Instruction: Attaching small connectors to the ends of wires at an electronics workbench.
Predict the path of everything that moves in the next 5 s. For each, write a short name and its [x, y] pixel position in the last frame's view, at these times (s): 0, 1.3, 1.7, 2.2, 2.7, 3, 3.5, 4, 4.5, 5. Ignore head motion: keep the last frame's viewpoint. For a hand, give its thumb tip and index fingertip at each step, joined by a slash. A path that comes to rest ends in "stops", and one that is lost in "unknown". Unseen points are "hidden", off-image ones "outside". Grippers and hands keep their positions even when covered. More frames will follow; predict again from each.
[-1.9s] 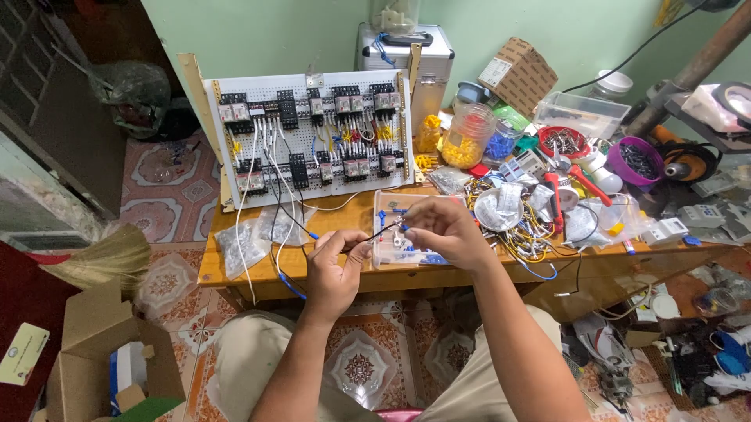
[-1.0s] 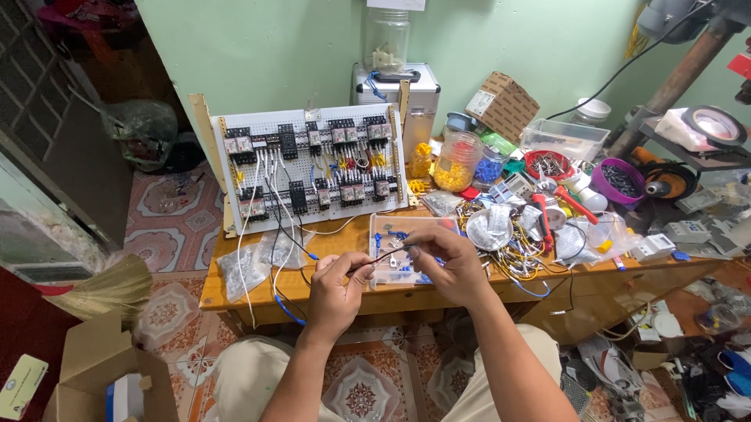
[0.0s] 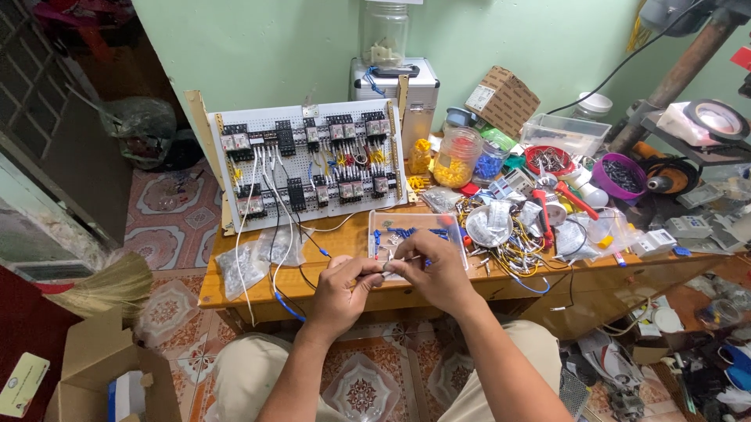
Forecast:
black wire: [366, 275] [356, 251] [339, 247] [338, 247] [358, 256] [361, 258] [362, 259] [366, 262] [347, 252] [344, 253]
small blue connector: hidden hidden hidden [374, 235] [396, 233] [393, 241] [388, 258] [377, 273] [355, 259] [350, 260]
left hand: [381, 273]/[383, 274] [367, 251]/[373, 247] [337, 249]/[346, 248] [334, 253]/[344, 252] [359, 257]/[364, 259] [363, 259]/[369, 259] [364, 259]/[369, 261] [367, 263]/[370, 264] [346, 255]/[351, 255] [341, 256]/[346, 257]
right hand: [387, 262]/[396, 257] [373, 237]/[369, 218] [382, 238]/[377, 240] [381, 239]/[379, 234] [403, 231]/[395, 222] [398, 240]/[392, 230] [391, 252]/[387, 242] [370, 272]/[367, 256] [385, 235]/[377, 229] [375, 241]/[377, 237]

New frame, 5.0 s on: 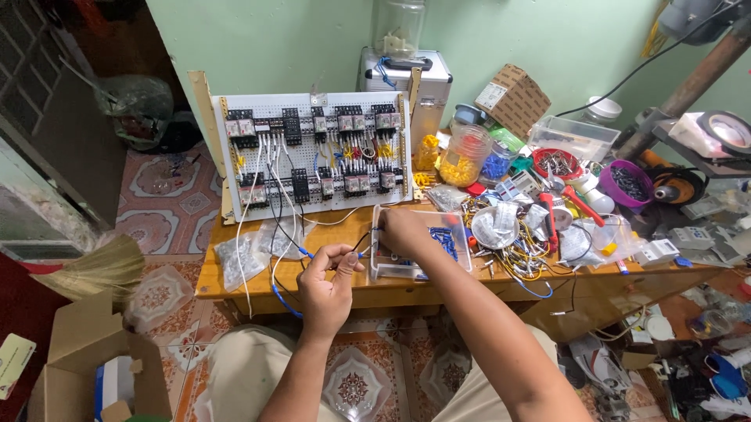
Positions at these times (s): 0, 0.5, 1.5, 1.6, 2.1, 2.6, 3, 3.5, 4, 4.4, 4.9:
black wire: [354, 249] [360, 249] [382, 256] [382, 256] [383, 260] [392, 265] [391, 268] [384, 256] stops
small blue connector: [360, 256] [366, 255] hidden hidden hidden hidden hidden hidden [389, 267] stops
small blue connector: hidden [402, 228] [416, 248] [416, 248] [429, 246] [427, 251] [408, 265] [388, 254] stops
left hand: [351, 251]/[356, 252] [358, 253]/[362, 254] [384, 256]/[385, 257] [384, 257]/[386, 257] [390, 259]/[390, 259] [393, 264]/[395, 263] [397, 266]/[399, 268] [382, 259]/[383, 262] [384, 261]/[386, 265] stops
right hand: [380, 237]/[382, 232] [402, 236]/[404, 224] [416, 257]/[421, 243] [416, 255]/[421, 241] [429, 252]/[436, 238] [431, 254]/[433, 239] [416, 267]/[410, 257] [419, 256]/[417, 245] [410, 260]/[407, 250] [400, 274]/[401, 256] [406, 263]/[402, 255]

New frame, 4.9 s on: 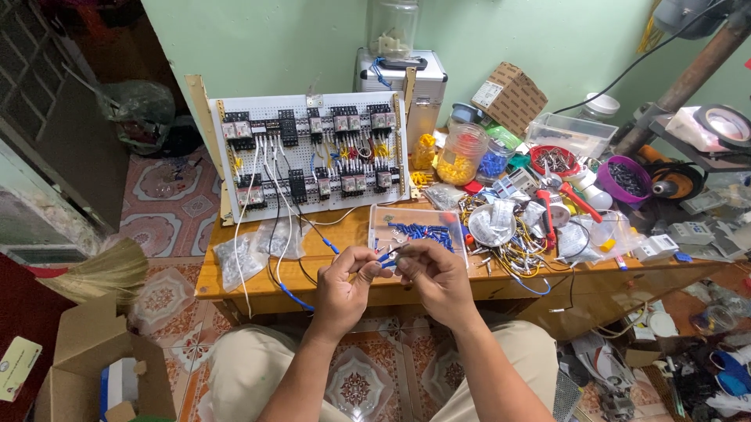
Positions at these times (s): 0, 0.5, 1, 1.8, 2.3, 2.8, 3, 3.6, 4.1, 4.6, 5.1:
black wire: [378, 259] [378, 258] [378, 264] [368, 253] [375, 255] [350, 245] [341, 226] stops
white wire with blue sleeves: [282, 285] [283, 285] [294, 284] [314, 278] [309, 274] [308, 258] [309, 239] [304, 262] stops
left hand: [380, 261]/[383, 266] [378, 257]/[381, 265] [380, 262]/[379, 270] [360, 251]/[364, 244] [382, 261]/[389, 259] [357, 241]/[365, 244] [344, 229]/[352, 230] [354, 225]/[356, 225] stops
right hand: [400, 261]/[396, 253] [382, 267]/[386, 260] [407, 258]/[407, 247] [423, 260]/[422, 260] [396, 246]/[395, 243] [408, 243]/[407, 233] [412, 235]/[408, 227] [405, 227]/[400, 220] [401, 240]/[397, 234] [380, 248]/[377, 243] [380, 244]/[382, 236]

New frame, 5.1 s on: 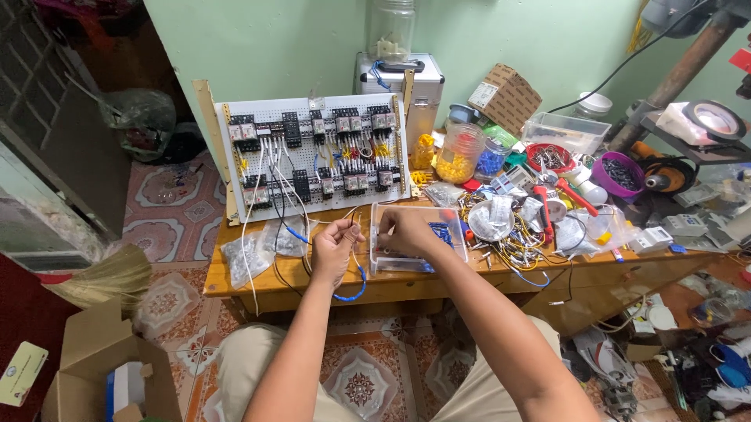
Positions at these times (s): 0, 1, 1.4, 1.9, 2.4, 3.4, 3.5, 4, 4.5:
black wire: [347, 223] [353, 228] [354, 231] [352, 234] [360, 269] [324, 273] [327, 272] [324, 267] [327, 265]
white wire with blue sleeves: [306, 256] [306, 259] [306, 262] [306, 260] [309, 263] [314, 244] stops
left hand: [359, 224]/[358, 223] [364, 227]/[365, 223] [365, 229]/[365, 224] [362, 230]/[365, 226] [380, 267]/[379, 263] [344, 258]/[344, 258] [348, 258]/[347, 258] [343, 255]/[343, 254] [347, 251]/[348, 251]
right hand: [381, 240]/[382, 232] [378, 213]/[372, 207] [372, 219]/[372, 222] [365, 235]/[369, 232] [389, 263]/[388, 261] [413, 223]/[410, 220] [410, 227]/[408, 224] [410, 228]/[410, 229] [402, 235]/[401, 222]

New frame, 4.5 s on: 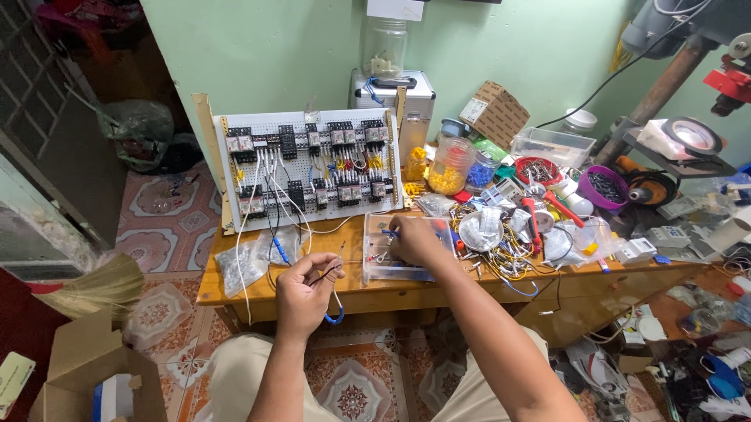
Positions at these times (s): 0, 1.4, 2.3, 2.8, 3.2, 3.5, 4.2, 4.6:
black wire: [320, 275] [354, 283] [359, 289] [358, 286] [353, 286] [353, 284] [356, 288] [359, 290]
white wire with blue sleeves: [309, 250] [303, 273] [304, 273] [306, 271] [304, 271] stops
small blue connector: hidden [401, 252] [385, 281] [390, 280] [399, 267] [403, 264] [396, 275] [384, 282]
left hand: [340, 262]/[341, 262] [377, 271]/[380, 269] [379, 280]/[383, 273] [383, 280]/[385, 278] [372, 274]/[379, 275] [373, 270]/[379, 271] [375, 277]/[379, 277] [378, 285]/[381, 278]
right hand: [396, 246]/[394, 234] [408, 247]/[404, 246] [392, 275]/[380, 271] [392, 277]/[391, 267] [406, 274]/[404, 264] [409, 270]/[408, 258] [402, 273]/[400, 261] [389, 279]/[383, 273]

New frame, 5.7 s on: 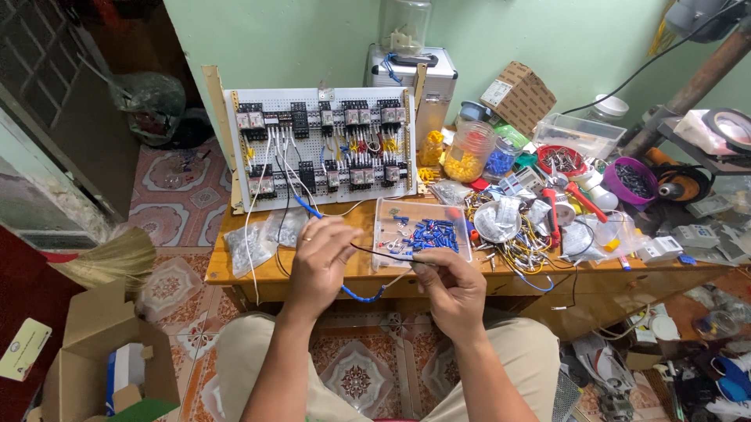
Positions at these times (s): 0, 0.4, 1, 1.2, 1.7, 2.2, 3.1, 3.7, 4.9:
black wire: [366, 250] [380, 268] [375, 251] [368, 243] [342, 245] [338, 248] [357, 251] [358, 254] [361, 256]
white wire with blue sleeves: [323, 267] [314, 260] [317, 254] [317, 249] [322, 239] [316, 243] [310, 247] stops
left hand: [358, 245]/[362, 233] [391, 268]/[400, 261] [378, 252]/[393, 256] [368, 248]/[380, 252] [345, 246]/[359, 249] [341, 248]/[353, 250] [358, 251]/[368, 253] [360, 256]/[366, 257] [359, 256]/[364, 261]
right hand: [417, 263]/[415, 259] [400, 265]/[398, 259] [393, 244]/[396, 230] [395, 247]/[397, 234] [419, 217]/[414, 211] [407, 222]/[413, 220] [398, 241]/[392, 232] [423, 201]/[409, 222] [398, 248]/[399, 235]

